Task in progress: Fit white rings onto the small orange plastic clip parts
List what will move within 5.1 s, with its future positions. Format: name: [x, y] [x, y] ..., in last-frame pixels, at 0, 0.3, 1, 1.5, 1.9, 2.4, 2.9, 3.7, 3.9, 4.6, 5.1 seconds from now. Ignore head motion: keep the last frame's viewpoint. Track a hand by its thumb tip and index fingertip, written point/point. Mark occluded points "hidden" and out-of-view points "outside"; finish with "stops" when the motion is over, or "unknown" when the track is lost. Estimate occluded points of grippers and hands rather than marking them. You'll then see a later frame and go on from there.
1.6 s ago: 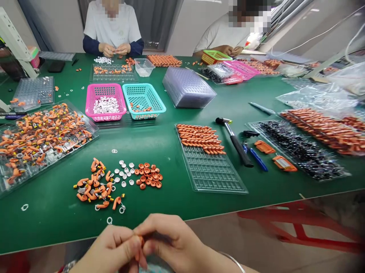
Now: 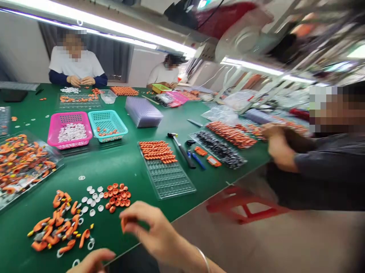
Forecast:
orange plastic clip part: [124, 224] [164, 158] hidden hidden hidden hidden hidden hidden hidden hidden hidden
orange clip part with yellow tab: hidden hidden hidden hidden [71, 197] [69, 218] [80, 256] [92, 264] [96, 269] outside outside
right hand: [129, 219]/[123, 221] [161, 154]/[160, 151] [145, 166]/[140, 165] [69, 206]/[59, 216] [71, 194]/[62, 196] [69, 216]/[71, 209] [90, 264]/outside [91, 263]/[89, 271] [93, 267]/outside outside outside

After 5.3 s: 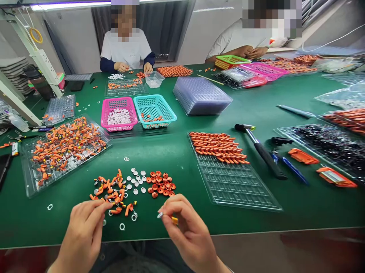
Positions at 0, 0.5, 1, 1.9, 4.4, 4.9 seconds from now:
orange clip part with yellow tab: [172, 218] [166, 215] [155, 225] [149, 231] hidden hidden
left hand: [103, 217]/[115, 209] [135, 188]/[135, 194] [139, 231]/[142, 222] [136, 231]/[137, 228] unknown
right hand: [163, 215]/[163, 221] [162, 214]/[162, 223] [148, 224]/[152, 232] [141, 231]/[145, 237] unknown

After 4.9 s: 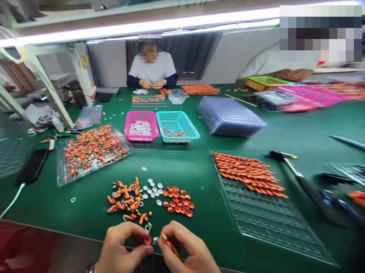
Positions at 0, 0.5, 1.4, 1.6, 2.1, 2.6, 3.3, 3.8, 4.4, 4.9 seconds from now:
orange clip part with yellow tab: hidden [164, 245] [162, 245] [158, 240] [160, 243] [164, 243] [163, 242] [161, 244] [162, 246] [158, 246]
small round orange cap: [148, 240] [148, 238] [147, 242] [147, 243] [150, 249] [150, 246] [150, 243] [149, 246] [148, 242] [147, 238]
left hand: [150, 245]/[151, 242] [147, 242]/[149, 239] [147, 244]/[148, 242] [151, 247]/[148, 245] [157, 255]/[153, 249] [155, 251]/[151, 245] [155, 247]/[152, 243] [154, 248]/[154, 245] [155, 257]/[157, 253] [151, 246]/[148, 240]

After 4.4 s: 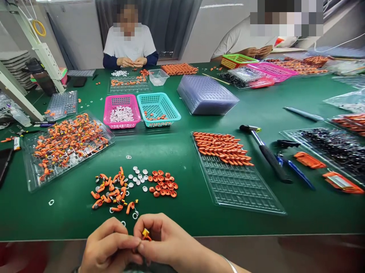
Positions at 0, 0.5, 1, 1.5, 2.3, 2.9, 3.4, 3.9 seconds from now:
orange clip part with yellow tab: [145, 237] [142, 237] [140, 236] [138, 242] [145, 253] [144, 255] stops
small round orange cap: [132, 236] [131, 232] [135, 236] [140, 238] [145, 242] stops
left hand: [139, 250]/[141, 246] [135, 240]/[133, 233] [144, 243]/[140, 235] [142, 244]/[141, 229] [136, 251]/[145, 245] [138, 248]/[146, 245] [136, 251]/[142, 245] [138, 253]/[143, 250]
right hand: [130, 252]/[138, 246] [132, 233]/[134, 236] [138, 234]/[135, 236] [146, 243]/[143, 229] [151, 248]/[144, 236] [148, 251]/[145, 239] [149, 247]/[144, 237] [148, 251]/[146, 240]

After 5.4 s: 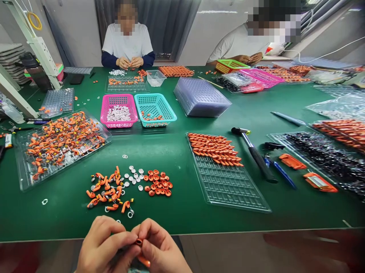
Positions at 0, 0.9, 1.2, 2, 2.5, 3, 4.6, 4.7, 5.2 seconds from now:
orange clip part with yellow tab: [142, 255] [141, 250] [142, 252] [141, 237] [137, 231] [135, 234] [144, 236] [143, 238] [141, 244]
small round orange cap: [139, 242] [140, 244] [141, 247] [134, 230] [132, 223] [134, 232] stops
left hand: [131, 242]/[136, 239] [138, 245]/[135, 236] [139, 249]/[142, 243] [132, 233]/[137, 231] [127, 224]/[132, 219] [135, 234]/[141, 234] [134, 242]/[134, 242] stops
right hand: [145, 245]/[142, 239] [140, 246]/[134, 246] [142, 252]/[138, 251] [140, 247]/[136, 228] [134, 242]/[137, 226] [133, 237]/[137, 230] [142, 238]/[140, 231] [142, 240]/[139, 235] [135, 240]/[135, 233]

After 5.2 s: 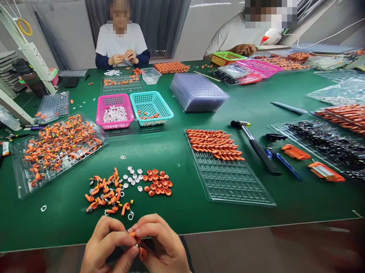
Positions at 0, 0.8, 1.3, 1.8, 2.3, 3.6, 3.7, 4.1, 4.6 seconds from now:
orange clip part with yellow tab: [141, 249] [141, 249] [142, 239] [142, 238] [142, 240] [137, 233] stops
left hand: [133, 245]/[135, 246] [132, 241]/[131, 239] [133, 238]/[135, 234] [132, 241]/[139, 236] [130, 239]/[139, 234] [129, 234]/[137, 233] [129, 234]/[137, 232] [127, 239]/[139, 234] [131, 237]/[137, 236]
right hand: [135, 244]/[134, 237] [139, 244]/[135, 241] [143, 238]/[137, 235] [142, 236]/[138, 237] [143, 238]/[137, 236] [146, 237]/[136, 236] [144, 238]/[137, 235] [139, 238]/[141, 233] [139, 238]/[137, 233]

